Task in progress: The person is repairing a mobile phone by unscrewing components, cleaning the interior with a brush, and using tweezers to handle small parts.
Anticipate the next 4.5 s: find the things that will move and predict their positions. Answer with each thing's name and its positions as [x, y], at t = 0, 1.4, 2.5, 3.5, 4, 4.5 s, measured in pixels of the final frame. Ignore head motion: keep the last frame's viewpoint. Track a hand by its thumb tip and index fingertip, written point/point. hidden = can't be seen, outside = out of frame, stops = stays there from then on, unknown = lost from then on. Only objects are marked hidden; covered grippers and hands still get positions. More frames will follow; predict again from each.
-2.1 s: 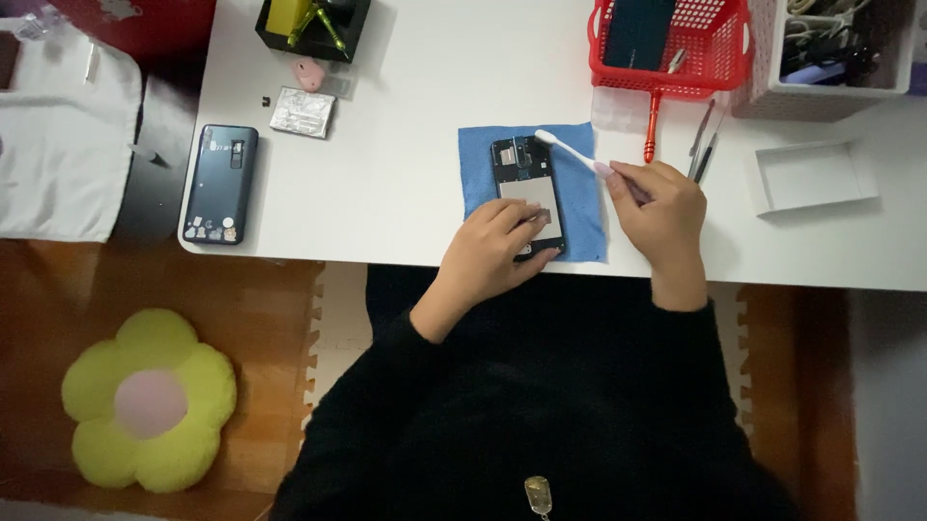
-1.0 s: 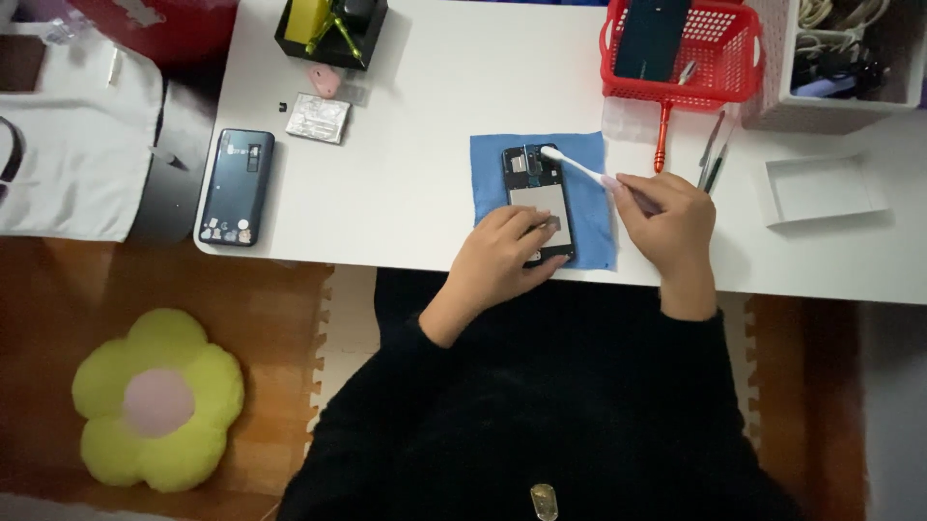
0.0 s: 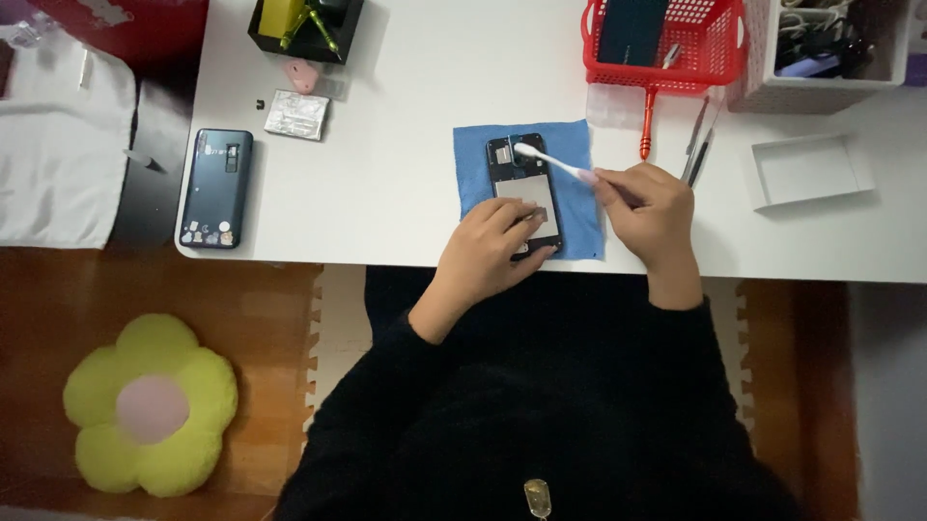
pink and white toothbrush: [585, 175] [581, 191] [586, 182] [597, 172] [667, 141] [599, 213]
right hand: [586, 180]/[589, 174] [584, 189]/[590, 186] [587, 182]/[593, 181] [598, 170]/[605, 168] [665, 173]/[674, 144] [614, 234]/[618, 219]

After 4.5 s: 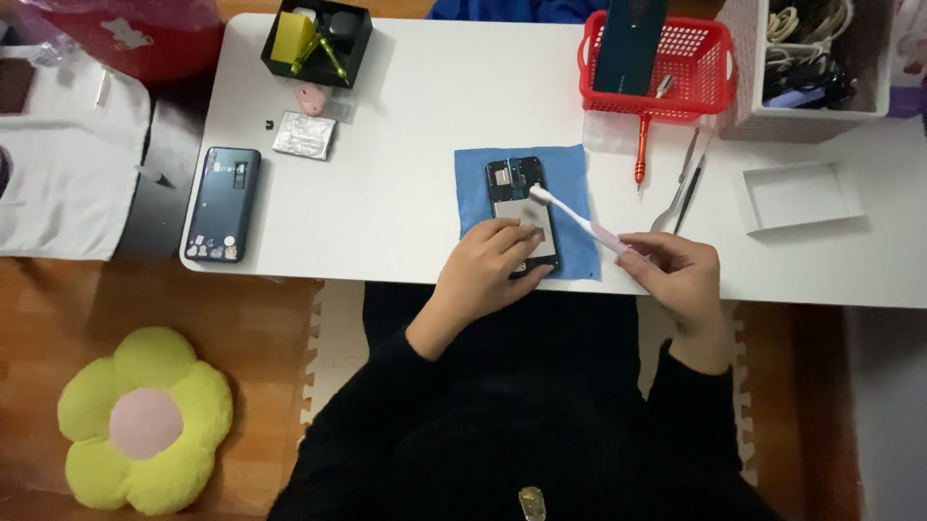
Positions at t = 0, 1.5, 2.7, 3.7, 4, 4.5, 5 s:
pink and white toothbrush: [598, 233] [602, 229] [590, 221] [567, 221] [563, 224] [566, 228] [579, 228]
left hand: [549, 267]/[543, 239] [547, 267]/[542, 240] [550, 267]/[543, 240] [536, 276]/[523, 276] [534, 275]/[523, 274] [533, 274]/[519, 275] [516, 276]/[498, 282]
right hand: [613, 254]/[617, 239] [626, 230]/[622, 227] [615, 230]/[608, 220] [594, 229]/[583, 214] [589, 231]/[577, 217] [593, 237]/[584, 226] [605, 233]/[598, 224]

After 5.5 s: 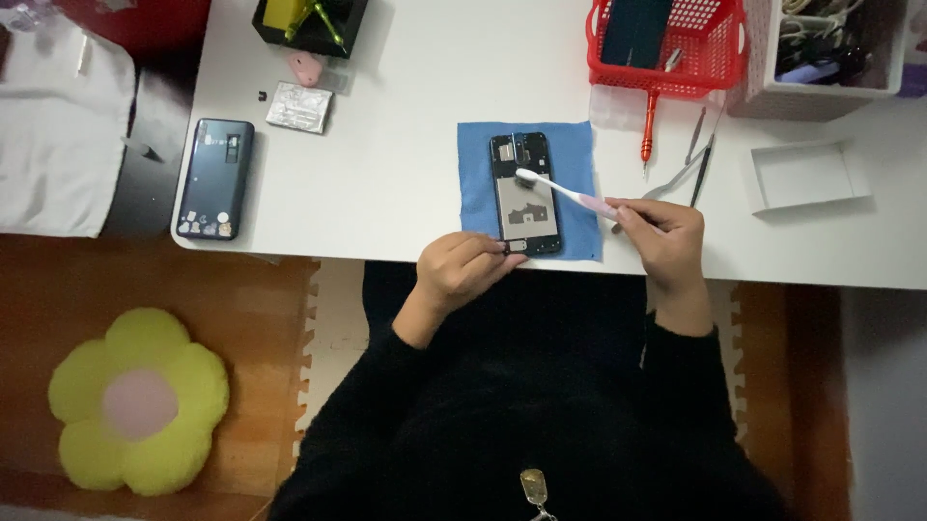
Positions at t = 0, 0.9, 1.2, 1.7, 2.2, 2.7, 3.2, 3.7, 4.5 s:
pink and white toothbrush: [591, 203] [606, 199] [608, 197] [613, 197] [610, 198] [605, 198] [591, 184] [591, 195] [594, 184]
right hand: [617, 204]/[608, 195] [634, 207]/[625, 200] [635, 208]/[626, 201] [639, 213]/[630, 203] [637, 209]/[628, 200] [633, 208]/[624, 199] [611, 204]/[604, 190] [615, 210]/[607, 197] [618, 206]/[608, 191]

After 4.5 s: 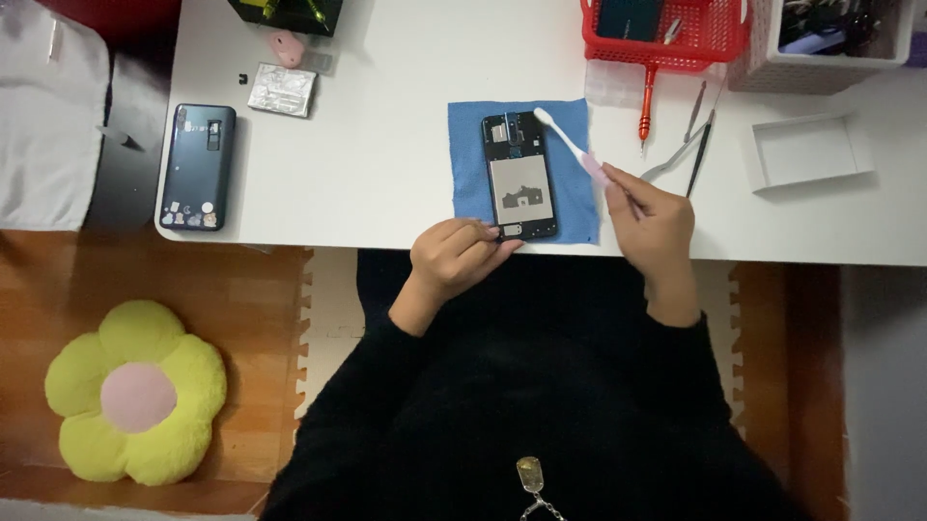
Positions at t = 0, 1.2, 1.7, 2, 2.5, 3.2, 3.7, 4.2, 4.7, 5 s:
pink and white toothbrush: [589, 164] [601, 182] [620, 242] [605, 235] [572, 240] [584, 236] [602, 234] [609, 242] [622, 237] [632, 240]
right hand: [615, 186]/[604, 170] [626, 195]/[615, 185] [652, 245]/[641, 234] [636, 238]/[625, 228] [605, 235]/[591, 228] [613, 234]/[600, 227] [634, 234]/[621, 227] [642, 243]/[631, 232] [660, 242]/[649, 231] [664, 242]/[657, 233]

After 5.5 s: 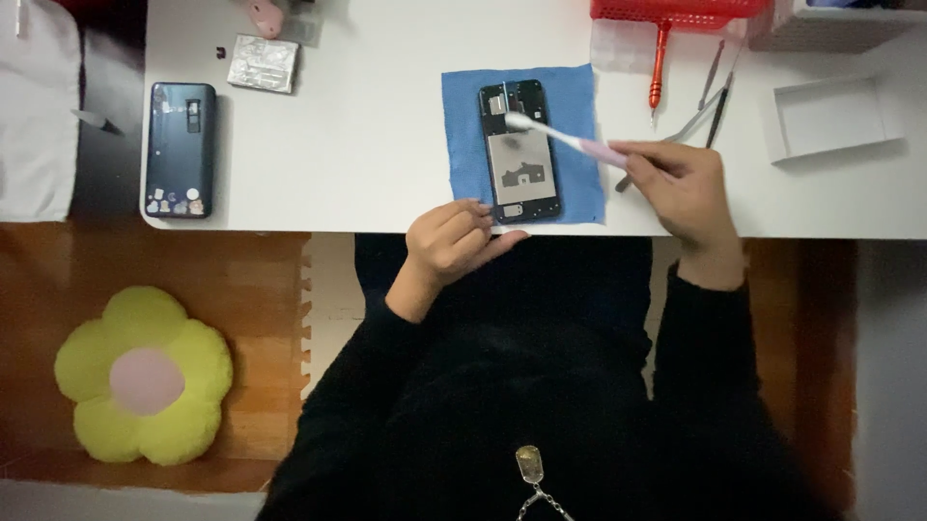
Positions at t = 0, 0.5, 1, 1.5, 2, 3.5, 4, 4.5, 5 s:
pink and white toothbrush: [592, 149] [570, 157] [573, 191] [597, 184] [622, 162] outside outside stops
thin black-handled detail brush: [726, 90] [726, 90] [726, 90] [726, 90] [726, 90] [726, 90] [734, 70] [735, 149] [735, 226]
right hand: [621, 164]/[607, 152] [610, 164]/[596, 156] [611, 182]/[598, 174] [633, 180]/[617, 173] [654, 175]/[645, 162] outside [706, 143]/[736, 65] [732, 196]/[726, 161] [734, 255]/[721, 222]

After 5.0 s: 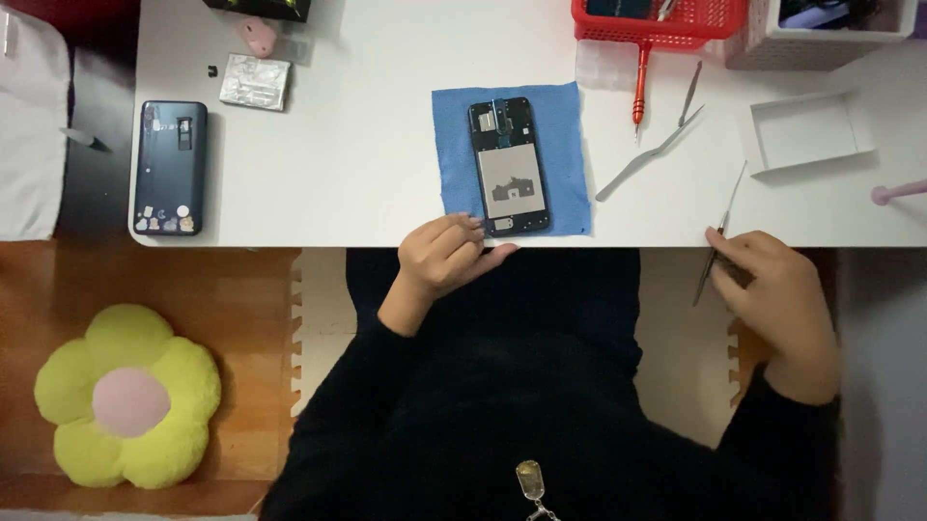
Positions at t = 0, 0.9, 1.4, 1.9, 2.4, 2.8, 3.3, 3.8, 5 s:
thin black-handled detail brush: [720, 236] [638, 172] [639, 170] [638, 171] [638, 170] [638, 170] [637, 172] [629, 176] [615, 181]
right hand: [720, 264]/[707, 232] [632, 161]/[608, 173] [629, 161]/[607, 171] [626, 163]/[605, 180] [626, 164]/[607, 182] [623, 164]/[604, 179] [617, 165]/[600, 182] [612, 172]/[595, 186] [590, 182]/[577, 191]

